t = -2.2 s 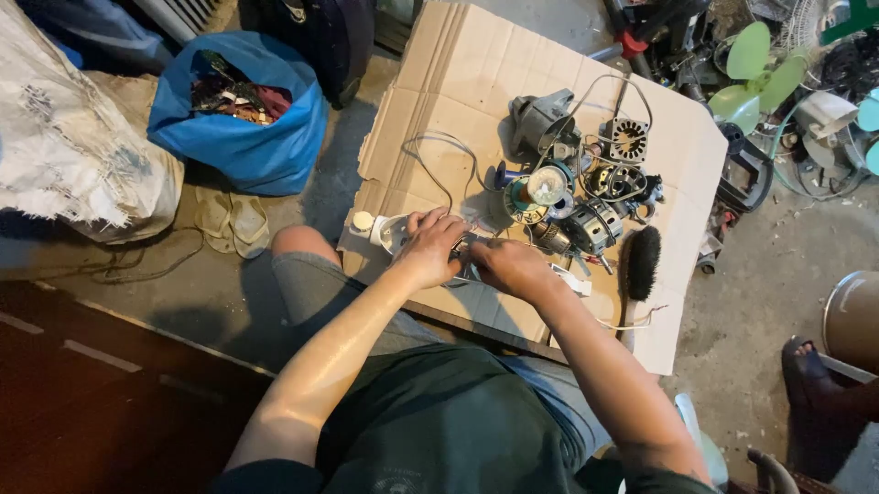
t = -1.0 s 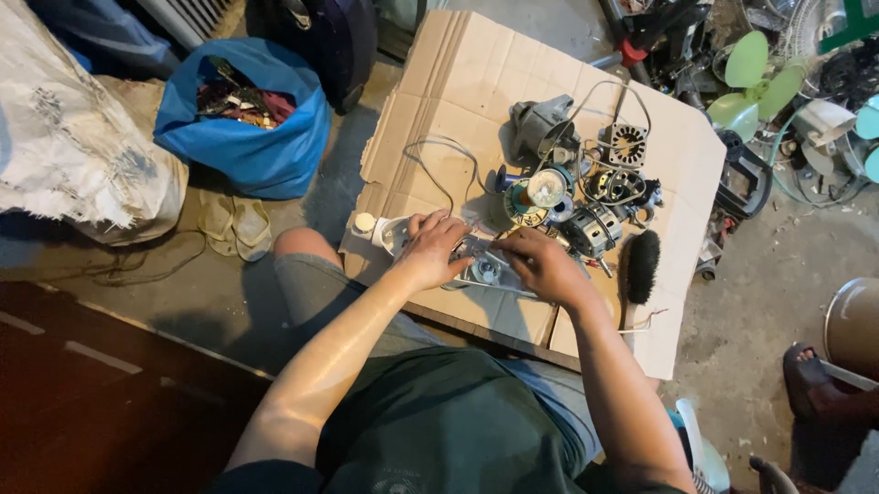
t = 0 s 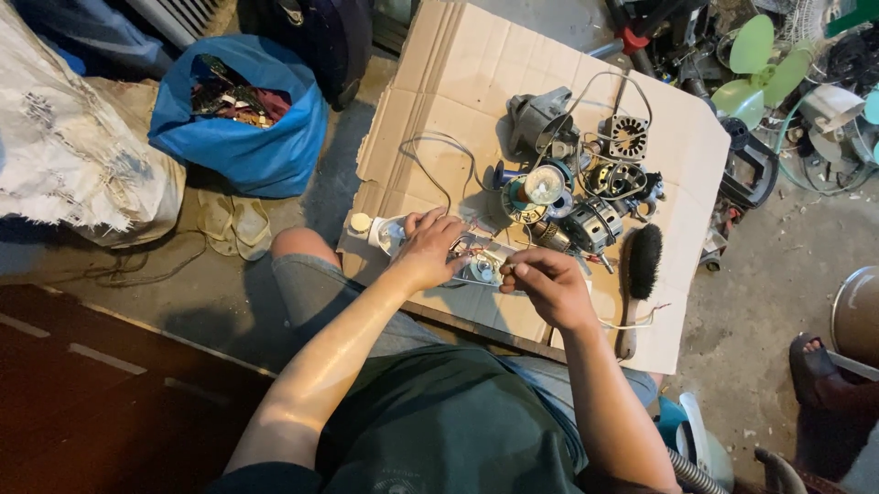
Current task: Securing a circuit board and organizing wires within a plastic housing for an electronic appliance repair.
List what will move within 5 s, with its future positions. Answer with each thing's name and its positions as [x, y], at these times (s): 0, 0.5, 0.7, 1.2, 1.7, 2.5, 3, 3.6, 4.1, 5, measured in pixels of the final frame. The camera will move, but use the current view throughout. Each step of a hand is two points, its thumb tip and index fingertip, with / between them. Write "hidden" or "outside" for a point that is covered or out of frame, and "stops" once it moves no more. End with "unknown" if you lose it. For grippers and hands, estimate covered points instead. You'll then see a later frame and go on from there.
white plastic appliance housing with circuit board and wires: [470, 262] [474, 264] [474, 264] [471, 262] [466, 258] [557, 273] [562, 274] [567, 273] [566, 273] [548, 275]
left hand: [467, 261]/[466, 230] [468, 261]/[467, 229] [466, 262]/[467, 230] [456, 258]/[458, 229] [386, 263]/[370, 222] [504, 267]/[472, 214] [514, 264]/[485, 213] [524, 261]/[494, 212] [522, 261]/[493, 210] [501, 264]/[473, 217]
right hand: [519, 268]/[512, 259] [532, 325]/[542, 298] [529, 327]/[540, 308] [499, 278]/[495, 270] [506, 276]/[503, 271] [552, 289]/[554, 284] [549, 285]/[550, 279] [547, 282]/[548, 278] [554, 283]/[551, 281] [532, 289]/[528, 281]

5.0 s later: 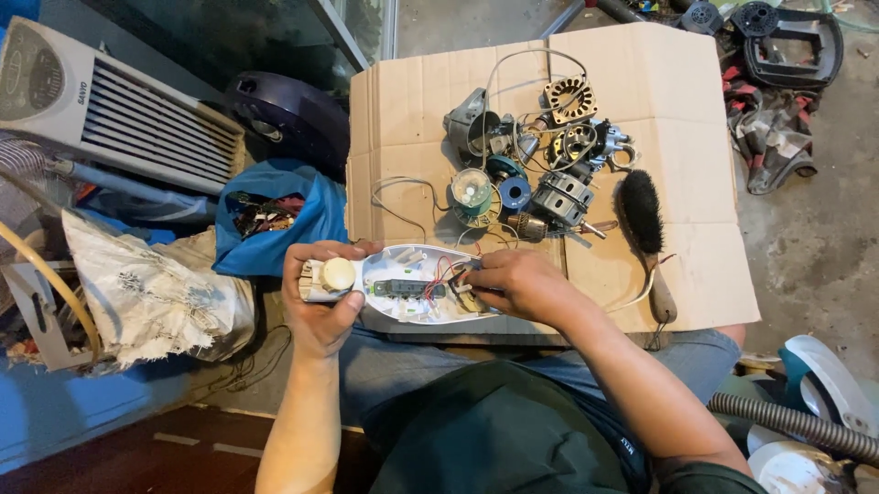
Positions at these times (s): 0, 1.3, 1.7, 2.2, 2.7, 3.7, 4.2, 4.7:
white plastic appliance housing with circuit board and wires: [420, 284] [406, 298] [411, 299] [407, 296] [406, 294] [405, 283] stops
left hand: [369, 290]/[338, 260] [319, 311]/[284, 257] [332, 301]/[283, 249] [346, 292]/[300, 253] [345, 288]/[302, 255] [364, 273]/[318, 252] stops
right hand: [476, 292]/[470, 286] [474, 269]/[470, 262] [490, 227]/[486, 215] [466, 202]/[460, 196] [465, 196]/[460, 191] [490, 290]/[488, 285] [485, 300]/[485, 282] [486, 298]/[482, 286]

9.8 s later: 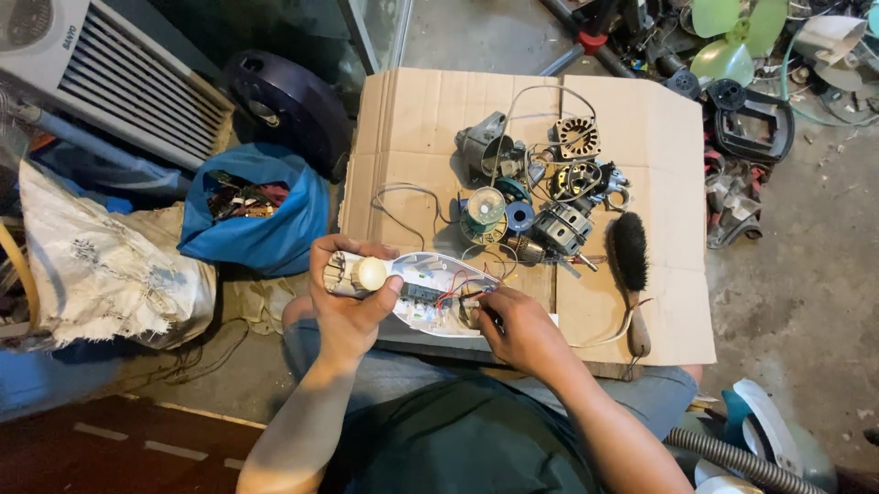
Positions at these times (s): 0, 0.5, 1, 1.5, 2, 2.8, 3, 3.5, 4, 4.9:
white plastic appliance housing with circuit board and wires: [438, 295] [438, 294] [423, 296] [413, 308] [418, 306] stops
left hand: [405, 279]/[357, 251] [404, 279]/[355, 249] [383, 280]/[335, 255] [363, 292]/[318, 271] [369, 292]/[322, 267] [374, 286]/[329, 261] stops
right hand: [478, 316]/[480, 313] [475, 315]/[477, 316] [487, 295]/[483, 290] [481, 218]/[482, 209] [490, 203]/[486, 199] [490, 304]/[492, 307] [482, 316]/[486, 303] [485, 319]/[486, 302] [482, 320]/[482, 310] [502, 311]/[497, 310]

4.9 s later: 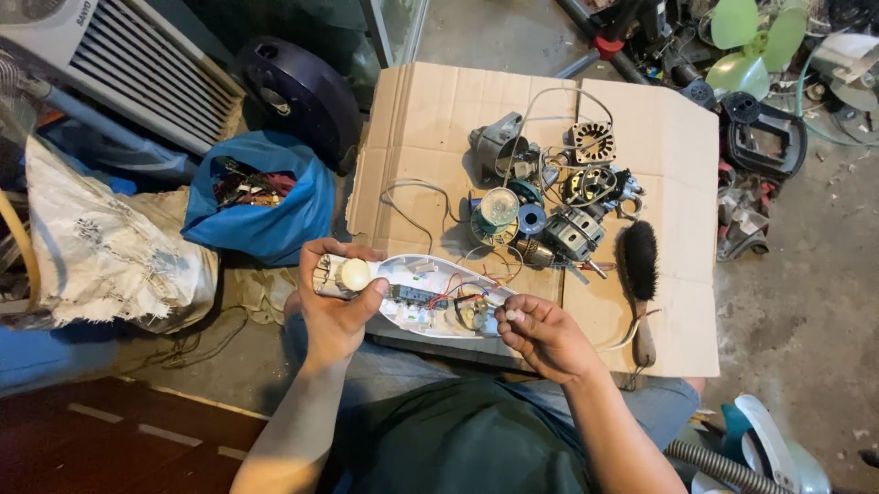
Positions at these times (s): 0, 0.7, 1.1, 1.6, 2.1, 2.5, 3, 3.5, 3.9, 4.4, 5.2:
left hand: [392, 282]/[345, 254] [391, 281]/[346, 252] [391, 281]/[346, 252] [391, 280]/[346, 253] [394, 282]/[349, 254] [394, 285]/[349, 256] [404, 292]/[357, 261] [407, 292]/[360, 261] stops
right hand: [515, 313]/[509, 312] [500, 316]/[499, 304] [500, 311]/[495, 300] [492, 313]/[494, 295] [488, 314]/[486, 312] [482, 323]/[486, 318] [477, 320]/[481, 310] [475, 327]/[477, 316] [485, 316]/[481, 305] [486, 318]/[497, 308] [489, 318]/[510, 309]

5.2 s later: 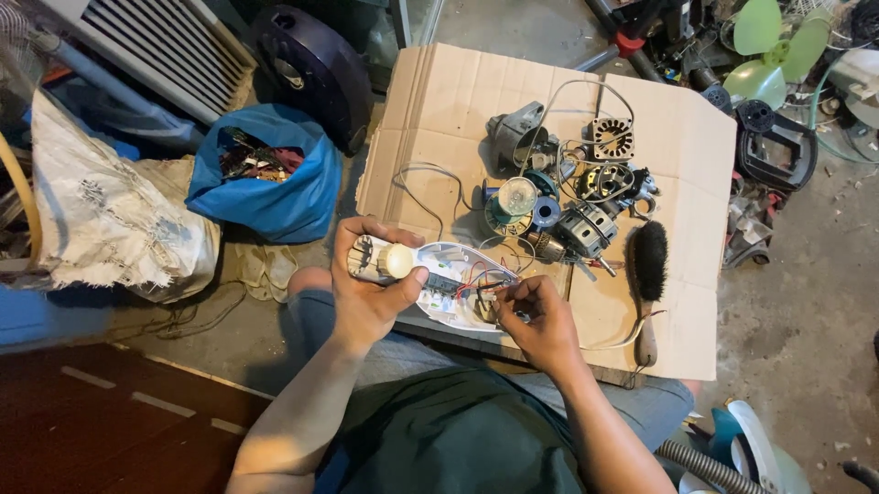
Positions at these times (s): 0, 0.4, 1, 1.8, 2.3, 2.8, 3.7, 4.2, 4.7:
white plastic appliance housing with circuit board and wires: [457, 285] [460, 287] [450, 282] [442, 278] [456, 285] [459, 290] [462, 298] [457, 313] [459, 310]
left hand: [429, 271]/[384, 235] [434, 272]/[389, 236] [419, 267]/[377, 229] [373, 238]/[345, 214] [451, 278]/[445, 257] [471, 278]/[475, 264] [464, 283]/[469, 272] [455, 296]/[463, 290] [448, 295]/[466, 285]
right hand: [499, 306]/[520, 298] [494, 308]/[515, 301] [502, 306]/[501, 292] [513, 336]/[511, 301] [516, 331]/[510, 293] [514, 331]/[513, 303] [520, 334]/[514, 307] [514, 350]/[509, 337] [501, 350]/[512, 335]

